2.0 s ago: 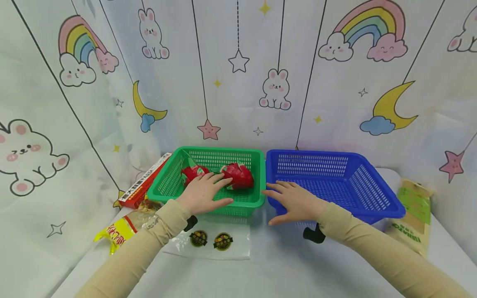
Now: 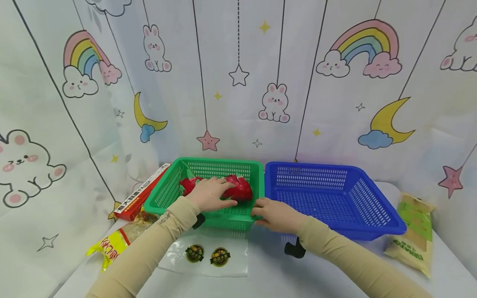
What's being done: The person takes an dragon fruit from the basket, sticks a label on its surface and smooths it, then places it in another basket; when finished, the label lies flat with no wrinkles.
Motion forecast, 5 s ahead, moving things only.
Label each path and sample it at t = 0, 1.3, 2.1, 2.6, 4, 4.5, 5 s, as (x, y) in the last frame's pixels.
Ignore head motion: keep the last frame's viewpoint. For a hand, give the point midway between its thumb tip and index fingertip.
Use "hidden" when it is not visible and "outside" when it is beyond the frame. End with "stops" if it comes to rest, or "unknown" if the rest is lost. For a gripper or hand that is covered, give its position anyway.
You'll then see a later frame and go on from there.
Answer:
left hand: (237, 196) (245, 183) (246, 182) (246, 183) (245, 192) stops

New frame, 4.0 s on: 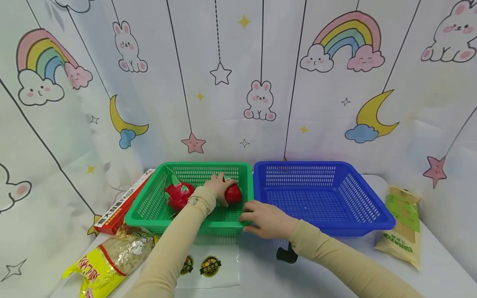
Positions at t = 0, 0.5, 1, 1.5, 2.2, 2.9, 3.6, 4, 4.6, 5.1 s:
red dragon fruit: (230, 194) (230, 194) (230, 194) (230, 192) (230, 188) (230, 192) (229, 197) (228, 201) (224, 206) (224, 208)
left hand: (234, 195) (234, 195) (234, 195) (233, 193) (233, 190) (233, 194) (232, 201) (230, 204) (228, 210) (228, 212)

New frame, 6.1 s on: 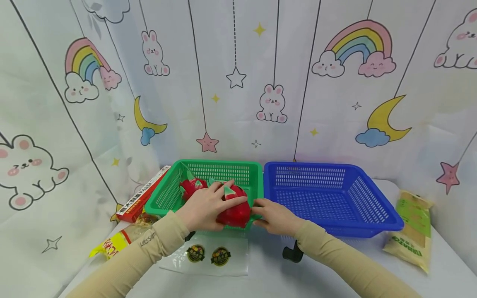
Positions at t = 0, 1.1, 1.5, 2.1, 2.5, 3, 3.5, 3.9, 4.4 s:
red dragon fruit: (234, 208) (236, 224) (239, 233) (246, 245) (251, 255) (257, 263) (265, 273) (272, 283) (276, 287)
left hand: (237, 213) (240, 231) (241, 240) (248, 253) (252, 266) (259, 275) (270, 288) outside outside
right hand: (252, 221) (253, 224) (254, 227) (261, 235) (265, 247) (268, 256) (276, 266) (283, 280) (289, 292)

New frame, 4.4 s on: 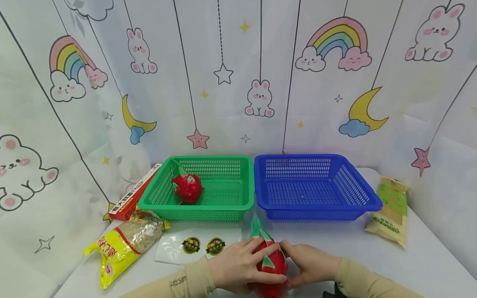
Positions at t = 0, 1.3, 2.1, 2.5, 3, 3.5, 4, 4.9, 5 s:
red dragon fruit: (268, 268) (267, 261) (266, 260) (265, 258) (266, 253) (263, 244) stops
left hand: (275, 287) (270, 270) (269, 267) (270, 264) (269, 255) (261, 245) (257, 243) stops
right hand: (281, 272) (279, 261) (279, 260) (279, 261) (278, 254) (273, 241) (265, 243) (261, 242) (261, 242)

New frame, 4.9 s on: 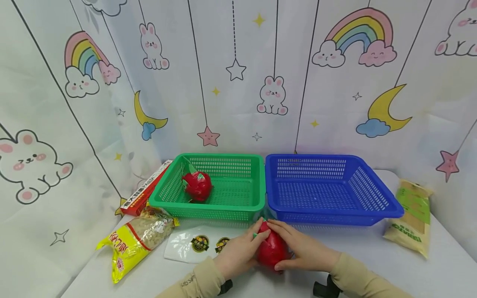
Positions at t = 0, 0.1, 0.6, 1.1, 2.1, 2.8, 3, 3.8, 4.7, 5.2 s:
red dragon fruit: (271, 247) (271, 246) (269, 247) (267, 247) (271, 248) (274, 251) (274, 251) (270, 249) (270, 250) (277, 260)
white sticker backing sheet: (210, 245) (210, 245) (210, 245) (211, 246) (214, 249) (213, 255) (213, 253) (225, 249) (232, 250) (244, 259)
round black and gold label: (223, 244) (223, 244) (223, 245) (223, 246) (224, 249) (221, 255) (222, 253) (234, 236) (237, 230) (251, 241)
left hand: (266, 247) (266, 247) (253, 243) (221, 237) (218, 242) (214, 249) (215, 247) (225, 237) (233, 234) (248, 244)
right hand: (272, 246) (271, 245) (270, 245) (270, 245) (271, 246) (271, 246) (271, 247) (271, 246) (269, 246) (263, 237)

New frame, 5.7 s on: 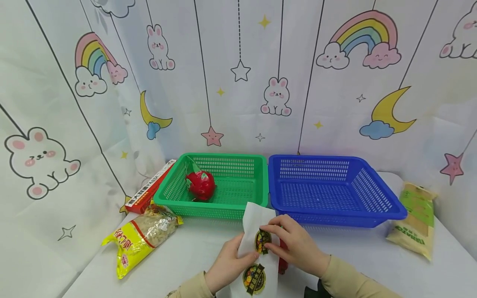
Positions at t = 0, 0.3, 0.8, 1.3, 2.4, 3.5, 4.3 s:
white sticker backing sheet: (259, 259) (259, 260) (261, 260) (255, 254) (236, 254) (215, 258) (215, 258)
round black and gold label: (262, 242) (264, 242) (265, 246) (263, 242) (272, 248) (277, 253) (279, 252)
left hand: (262, 245) (262, 247) (263, 246) (257, 240) (234, 246) (204, 241) (213, 252)
right hand: (264, 238) (264, 237) (270, 238) (272, 243) (281, 249) stops

